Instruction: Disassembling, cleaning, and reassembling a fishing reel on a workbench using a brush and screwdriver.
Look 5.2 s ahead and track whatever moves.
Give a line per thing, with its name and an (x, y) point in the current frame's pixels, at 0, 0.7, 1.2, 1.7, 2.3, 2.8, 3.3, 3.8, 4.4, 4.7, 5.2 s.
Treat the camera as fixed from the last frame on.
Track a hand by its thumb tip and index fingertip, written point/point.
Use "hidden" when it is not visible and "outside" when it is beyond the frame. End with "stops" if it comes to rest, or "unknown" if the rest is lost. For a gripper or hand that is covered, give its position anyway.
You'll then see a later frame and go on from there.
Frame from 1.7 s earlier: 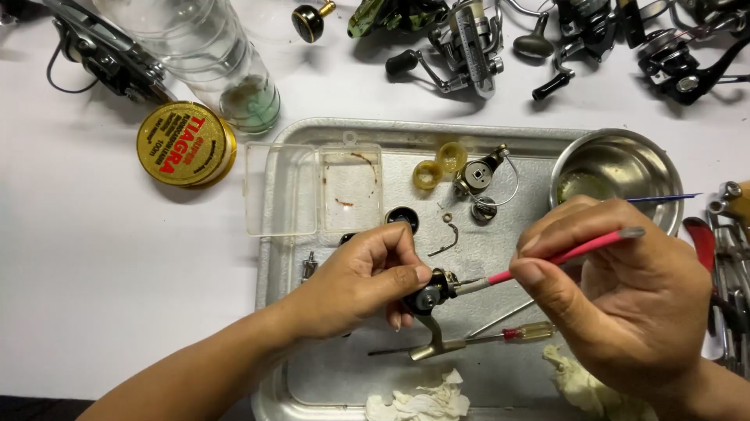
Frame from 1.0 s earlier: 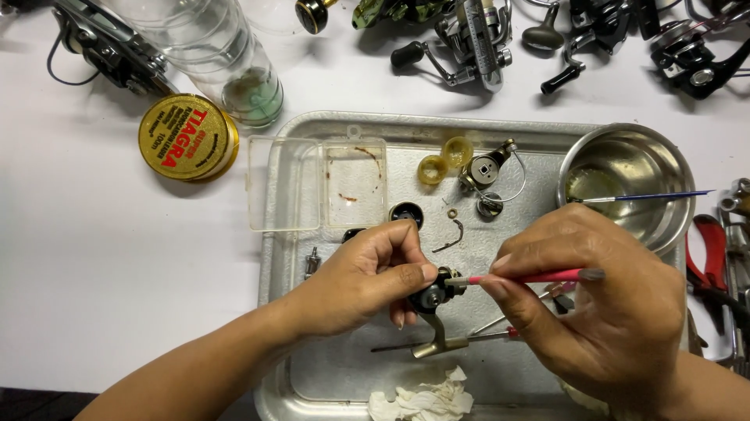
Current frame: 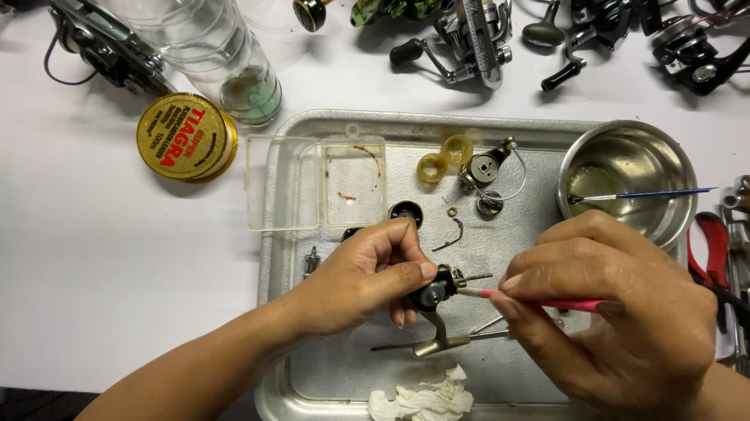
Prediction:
fishing reel body with gold foot: (432, 292) (433, 294) (434, 290) (431, 305) (429, 293) (430, 284) (429, 287) (428, 290) (424, 292) (424, 290) (426, 277)
pink-handled brush: (537, 301) (524, 309) (630, 282) (503, 286) (503, 270) (495, 254) (500, 257) (494, 271) (500, 270) (487, 306) (493, 297)
left hand: (436, 270)/(414, 271) (437, 272)/(414, 273) (434, 269)/(413, 270) (432, 280)/(413, 277) (435, 270)/(410, 272) (433, 257)/(409, 265) (433, 257)/(405, 264) (433, 261)/(408, 268) (434, 266)/(410, 271) (431, 261)/(407, 268) (428, 248)/(402, 258)
right hand: (489, 288)/(515, 286) (482, 293)/(499, 293) (664, 279)/(600, 270) (478, 299)/(472, 296) (463, 288)/(469, 302) (459, 278)/(477, 294) (459, 286)/(470, 301) (458, 289)/(474, 299) (454, 297)/(467, 303) (451, 294)/(467, 292) (472, 283)/(467, 263)

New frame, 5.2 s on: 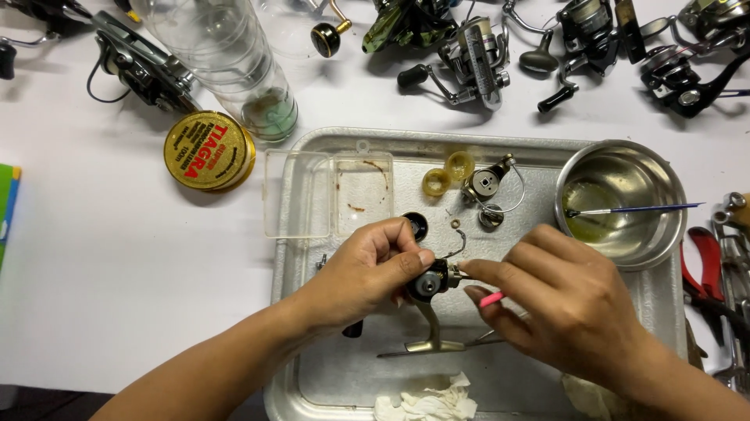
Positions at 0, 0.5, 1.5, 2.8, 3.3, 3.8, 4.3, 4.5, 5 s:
fishing reel body with gold foot: (430, 282) (433, 310) (431, 266) (344, 152) (356, 161) (409, 204) (424, 228) (434, 241) (433, 243)
pink-handled brush: (493, 298) (489, 158) (375, 175) (387, 177) stops
reel side cover: (359, 247) (359, 247) (359, 247) (359, 247) (371, 267) (479, 274) (501, 277) (514, 283) (467, 297)
left hand: (432, 254)/(408, 264) (440, 287)/(419, 290) (421, 241)/(426, 241) (318, 167)/(324, 123) (334, 178)/(339, 132) (393, 219)/(390, 178) (412, 242)/(411, 203) (424, 262)/(421, 219) (419, 262)/(414, 222)
right hand: (474, 286)/(469, 267) (470, 187)/(446, 122) (380, 185)/(370, 161) (390, 279)/(395, 277) (371, 280)/(382, 274) (511, 278)/(497, 267) (530, 266)/(514, 261) (538, 266)/(520, 263) (477, 325)/(480, 315)

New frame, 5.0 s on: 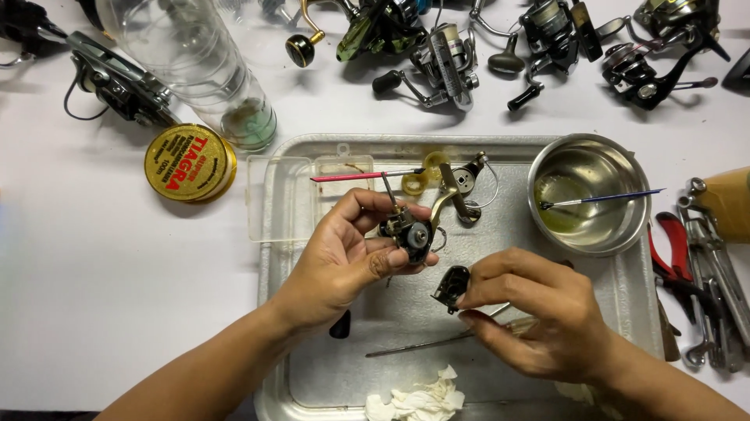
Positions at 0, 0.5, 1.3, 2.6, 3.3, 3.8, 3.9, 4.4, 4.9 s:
reel side cover: (452, 288) (457, 286) (434, 259) (432, 253) (427, 250) stops
left hand: (402, 254)/(396, 217) (404, 257)/(394, 219) (415, 274)/(404, 234) (413, 272)/(392, 237) (410, 267)/(395, 230) (405, 258)/(396, 224) stops
right hand: (461, 311)/(464, 302) (465, 303)/(469, 300) (460, 249)/(441, 239) (432, 265)/(439, 239) (432, 261)/(433, 235) (433, 255)/(427, 228) (432, 256)/(429, 229) (438, 257)/(434, 232) (439, 250)/(441, 235)

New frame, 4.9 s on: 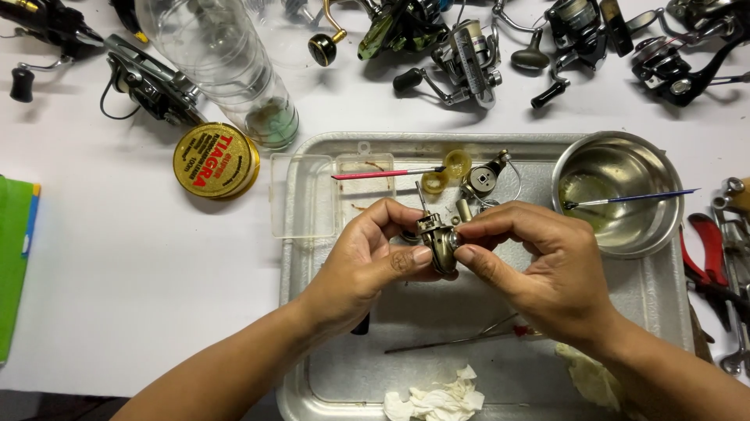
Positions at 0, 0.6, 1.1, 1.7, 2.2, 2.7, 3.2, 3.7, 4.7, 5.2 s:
fishing reel body with gold foot: (437, 241) (438, 241) (436, 234) (436, 232) (421, 211) (414, 205) (416, 208) (415, 204) (429, 223) (436, 231)
reel side cover: (451, 246) (450, 248) (451, 243) (453, 240) (460, 311) stops
thin curved metal trim piece: hidden hidden hidden hidden (469, 248) (469, 248) (469, 248) (469, 248) (469, 266) (500, 249)
left hand: (426, 254)/(420, 225) (431, 258)/(421, 223) (440, 262)/(421, 225) (442, 262)/(428, 219) (401, 228)/(398, 198) (394, 216)/(398, 186) (399, 223)/(393, 188) (396, 223)/(385, 186) (409, 240)/(398, 196) (414, 249)/(405, 209)
right hand: (461, 250)/(462, 235) (453, 252)/(464, 245) (456, 244)/(460, 244) (461, 248)/(473, 240) (472, 318)/(462, 313) (465, 257)/(462, 245) (474, 253)/(471, 252) (490, 246)/(487, 233) (460, 267)/(472, 260) (489, 242)/(479, 259)

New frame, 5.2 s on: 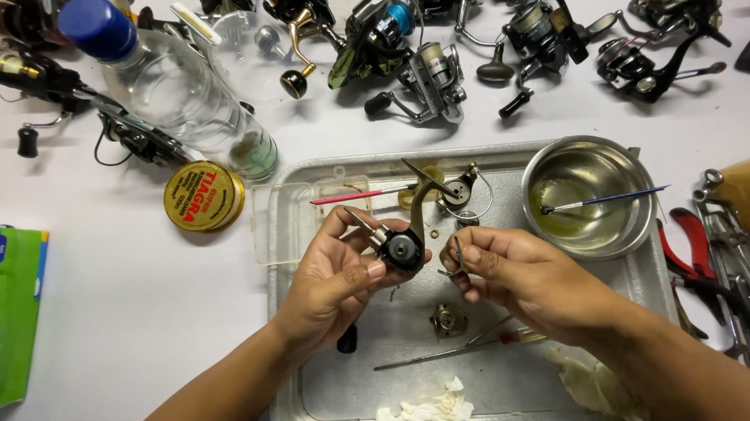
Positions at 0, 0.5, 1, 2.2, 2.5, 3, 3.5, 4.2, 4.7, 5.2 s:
fishing reel body with gold foot: (402, 248) (413, 251) (418, 252) (411, 251) (415, 259) (417, 261) (397, 237) (413, 255) (416, 259) (430, 293)
reel side cover: (449, 320) (449, 320) (449, 320) (449, 320) (449, 320) (449, 320) (449, 320) (447, 324) (454, 328) (446, 295)
thin curved metal trim piece: (457, 262) (447, 261) (439, 256) (433, 260) (434, 267) (435, 269) (414, 244) (426, 263) (428, 267) hidden
left hand: (381, 267)/(372, 228) (396, 278)/(374, 241) (407, 285)/(380, 252) (412, 286)/(405, 223) (414, 294)/(408, 236) (416, 297)/(409, 240) (401, 273)/(371, 215) (414, 289)/(388, 221) (416, 296)/(397, 227) (426, 321)/(424, 256)
right hand: (459, 253)/(452, 269) (453, 254)/(441, 266) (442, 245)/(436, 246) (435, 275)/(425, 229) (435, 281)/(435, 248) (437, 288)/(431, 244) (463, 326)/(445, 294) (466, 332)/(443, 307) (467, 337)/(445, 320) (447, 301)/(440, 280)

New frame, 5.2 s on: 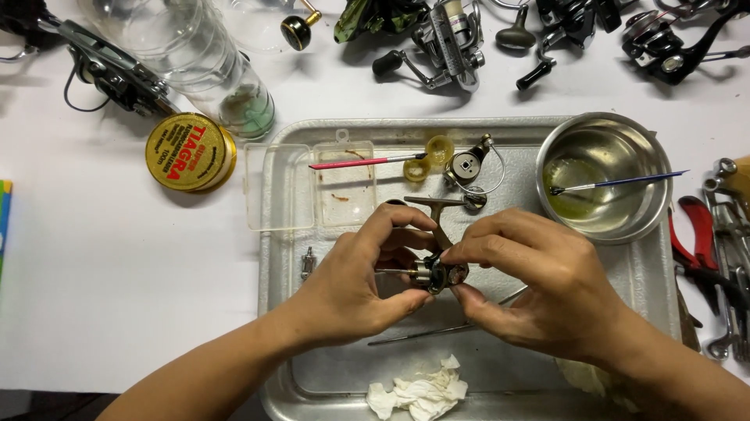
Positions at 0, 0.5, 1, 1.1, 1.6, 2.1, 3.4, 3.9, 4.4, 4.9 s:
fishing reel body with gold foot: (437, 270) (432, 269) (432, 264) (433, 260) (432, 254) (428, 249) (426, 256) (430, 259) (426, 257) (418, 240)
reel side cover: (455, 272) (445, 271) (446, 270) (443, 267) (439, 260) (433, 255) (428, 263) (432, 265) (428, 264) (423, 246)
left hand: (430, 299)/(433, 231) (430, 298)/(430, 233) (437, 291)/(423, 236) (433, 284)/(420, 234) (431, 276)/(418, 235) (429, 272)/(414, 228) (426, 279)/(404, 235) (428, 280)/(404, 238) (427, 277)/(395, 243) (422, 259)/(391, 228)
right hand: (455, 279)/(450, 257) (446, 279)/(442, 262) (444, 283)/(443, 255) (448, 279)/(454, 252) (451, 260)/(450, 249) (445, 262)/(440, 243) (442, 273)/(453, 260) (442, 273)/(457, 263) (434, 276)/(455, 269) (429, 269)/(441, 243)

